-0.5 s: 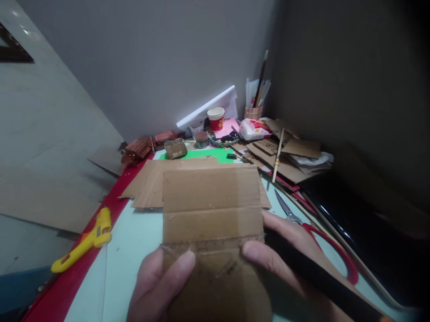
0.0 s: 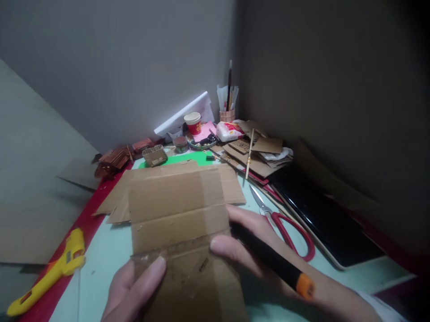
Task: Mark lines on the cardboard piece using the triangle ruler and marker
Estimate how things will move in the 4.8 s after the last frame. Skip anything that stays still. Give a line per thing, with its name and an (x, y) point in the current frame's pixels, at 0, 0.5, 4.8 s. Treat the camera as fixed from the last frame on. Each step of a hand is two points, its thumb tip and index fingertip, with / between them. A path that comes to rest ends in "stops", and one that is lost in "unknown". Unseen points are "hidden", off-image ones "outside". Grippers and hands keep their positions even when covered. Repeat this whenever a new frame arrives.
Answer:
clear triangle ruler: (185, 267) (186, 267) (157, 279)
black marker with orange end: (272, 259) (276, 259) (206, 304)
right hand: (206, 246)/(200, 234) (208, 247)/(201, 234) (155, 290)/(157, 293)

